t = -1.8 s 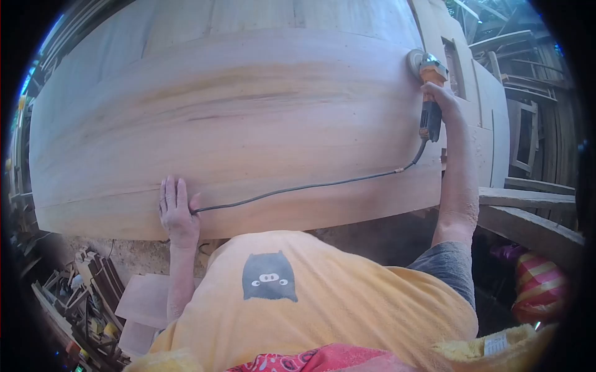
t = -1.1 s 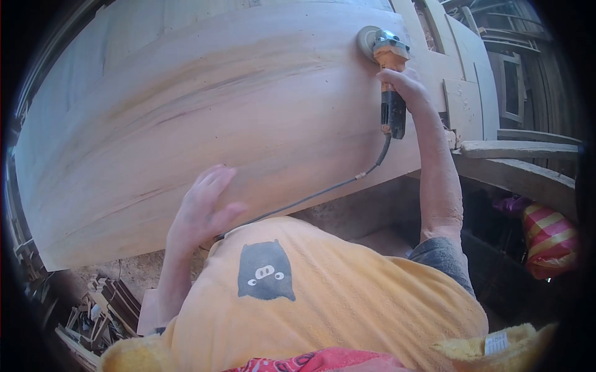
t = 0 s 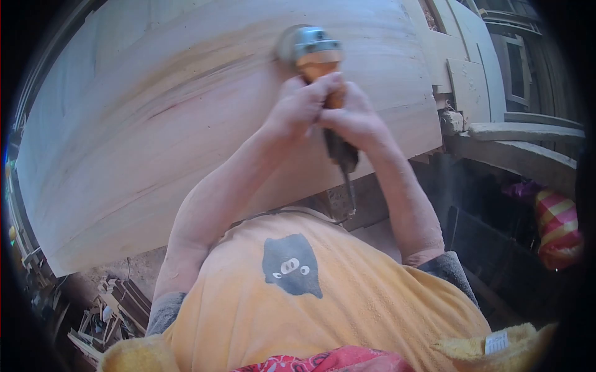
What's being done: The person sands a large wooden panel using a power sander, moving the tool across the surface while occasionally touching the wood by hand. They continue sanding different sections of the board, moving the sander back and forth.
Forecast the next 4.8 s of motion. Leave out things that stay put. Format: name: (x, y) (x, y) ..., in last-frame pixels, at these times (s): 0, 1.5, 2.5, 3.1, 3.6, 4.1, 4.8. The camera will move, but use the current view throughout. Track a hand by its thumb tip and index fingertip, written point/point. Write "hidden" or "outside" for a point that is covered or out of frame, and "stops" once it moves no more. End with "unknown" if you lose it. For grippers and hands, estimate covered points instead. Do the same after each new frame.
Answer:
orange and black corded power sander: (328, 93) (364, 75) (274, 72) (103, 173) (287, 87) (322, 80) (307, 81)
left hand: (336, 77)/(338, 77) (379, 59)/(371, 59) (290, 54)/(285, 53) (92, 154)/(97, 150) (304, 62)/(300, 62) (333, 59)/(327, 59) (316, 59)/(312, 60)
right hand: (314, 118)/(316, 100) (361, 97)/(356, 85) (279, 104)/(278, 97) (106, 195)/(110, 183) (282, 118)/(279, 103) (320, 108)/(311, 97) (308, 111)/(300, 100)

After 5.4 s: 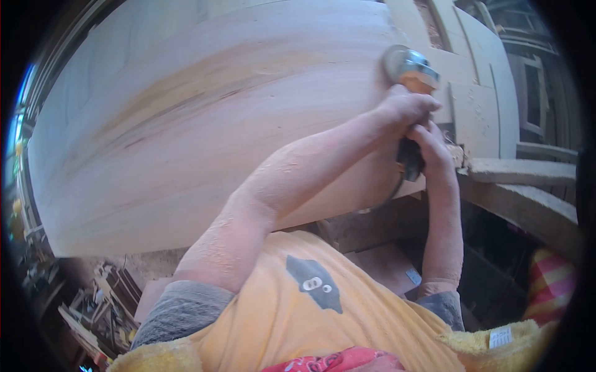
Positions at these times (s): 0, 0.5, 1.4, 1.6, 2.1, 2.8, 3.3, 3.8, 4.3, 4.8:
orange and black corded power sander: (414, 110) (294, 98) (296, 149) (314, 140) (287, 126) (305, 108) (303, 112) (147, 145) (85, 194) (201, 147)
left hand: (438, 103)/(430, 104) (314, 77)/(308, 76) (316, 134)/(315, 126) (335, 124)/(330, 117) (305, 105)/(296, 106) (325, 89)/(318, 90) (327, 97)/(319, 97) (143, 120)/(149, 122) (73, 178)/(79, 173) (207, 127)/(209, 125)
right hand: (410, 129)/(403, 121) (295, 127)/(294, 119) (289, 181)/(293, 162) (309, 170)/(310, 159) (283, 153)/(285, 145) (296, 132)/(298, 126) (291, 139)/(293, 123) (147, 171)/(157, 161) (84, 212)/(94, 203) (201, 174)/(206, 163)

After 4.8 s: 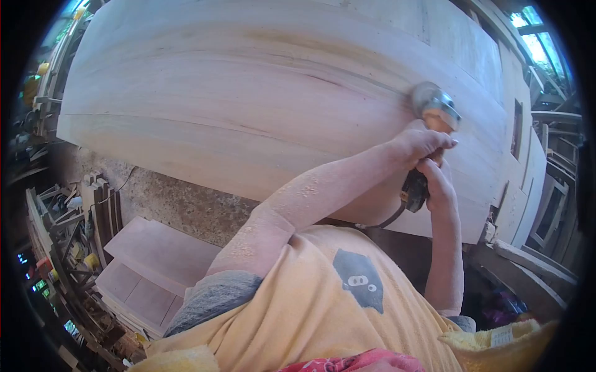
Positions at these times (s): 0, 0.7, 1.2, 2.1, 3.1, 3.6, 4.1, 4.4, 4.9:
orange and black corded power sander: (430, 144) (194, 86) (438, 141) (467, 137) (425, 72) (501, 147) (503, 147) (504, 150) (500, 144)
left hand: (455, 139)/(448, 137) (189, 59)/(197, 60) (442, 129)/(432, 130) (417, 136)/(410, 103) (438, 64)/(434, 67) (526, 190)/(528, 189) (541, 286)/(541, 282) (547, 299)/(546, 294) (548, 282)/(546, 277)
right hand: (419, 163)/(415, 155) (185, 108)/(198, 109) (427, 149)/(425, 144) (461, 149)/(457, 148) (415, 78)/(411, 78) (499, 153)/(494, 148) (498, 148)/(495, 149) (499, 150)/(494, 151) (498, 141)/(494, 141)

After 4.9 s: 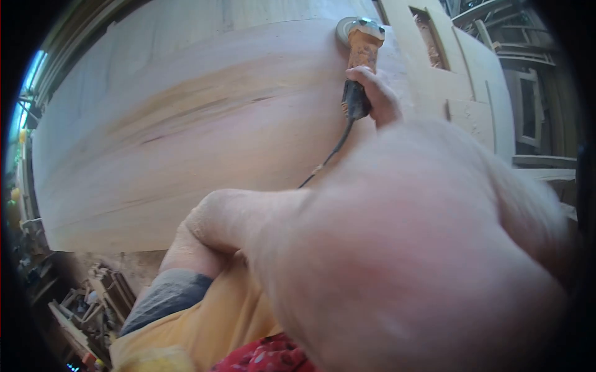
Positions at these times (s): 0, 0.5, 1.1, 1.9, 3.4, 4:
orange and black corded power sander: (360, 67) (370, 66) (242, 64) (94, 141) (371, 45) (374, 43)
right hand: (349, 67)/(352, 70) (360, 69)/(362, 71) (229, 78)/(240, 77) (92, 157)/(101, 149) (365, 64)/(370, 65) (364, 56)/(364, 58)

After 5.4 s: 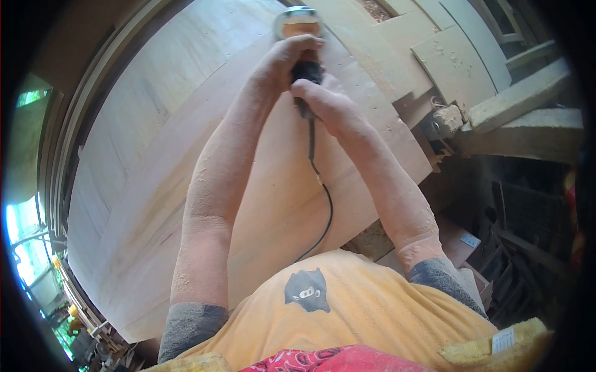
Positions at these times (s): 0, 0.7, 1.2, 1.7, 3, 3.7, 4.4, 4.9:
orange and black corded power sander: (304, 58) (177, 154) (305, 56) (150, 178) (178, 190) (347, 68) (166, 211) (119, 282)
left hand: (322, 42)/(317, 46) (170, 132)/(178, 136) (323, 47)/(318, 51) (145, 161)/(150, 160) (176, 169)/(180, 166) (367, 49)/(360, 51) (159, 194)/(163, 190) (110, 273)/(113, 269)
right hand: (294, 85)/(299, 79) (195, 182)/(195, 173) (310, 90)/(314, 84) (162, 201)/(170, 191) (189, 224)/(192, 212) (347, 97)/(349, 94) (182, 240)/(190, 227) (128, 298)/(130, 288)

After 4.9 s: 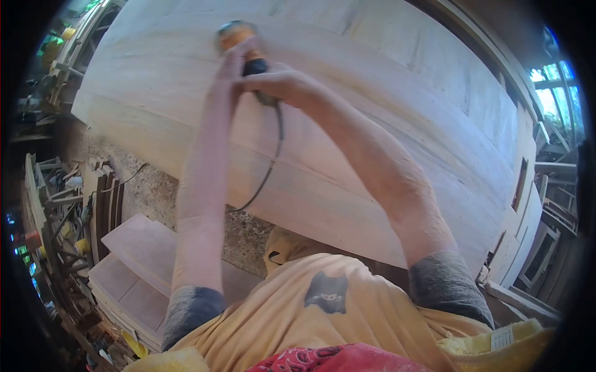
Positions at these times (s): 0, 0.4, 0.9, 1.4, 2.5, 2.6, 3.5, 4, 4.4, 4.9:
orange and black corded power sander: (250, 60) (299, 100) (479, 208) (473, 216) (500, 236) (500, 240) (457, 189) (478, 212) (489, 224) (473, 214)
left hand: (254, 40)/(254, 45) (303, 80)/(300, 85) (493, 208)/(486, 204) (487, 217)/(482, 212) (509, 239)/(506, 232) (507, 241)/(504, 233) (473, 188)/(466, 184) (491, 213)/(486, 207) (497, 226)/(493, 221) (485, 210)/(479, 205)
right hand: (243, 87)/(249, 85) (297, 143)/(298, 134) (466, 228)/(462, 222) (459, 237)/(456, 231) (491, 248)/(487, 243) (492, 252)/(489, 247) (444, 218)/(441, 213) (465, 234)/(462, 226) (476, 241)/(472, 236) (463, 234)/(460, 226)

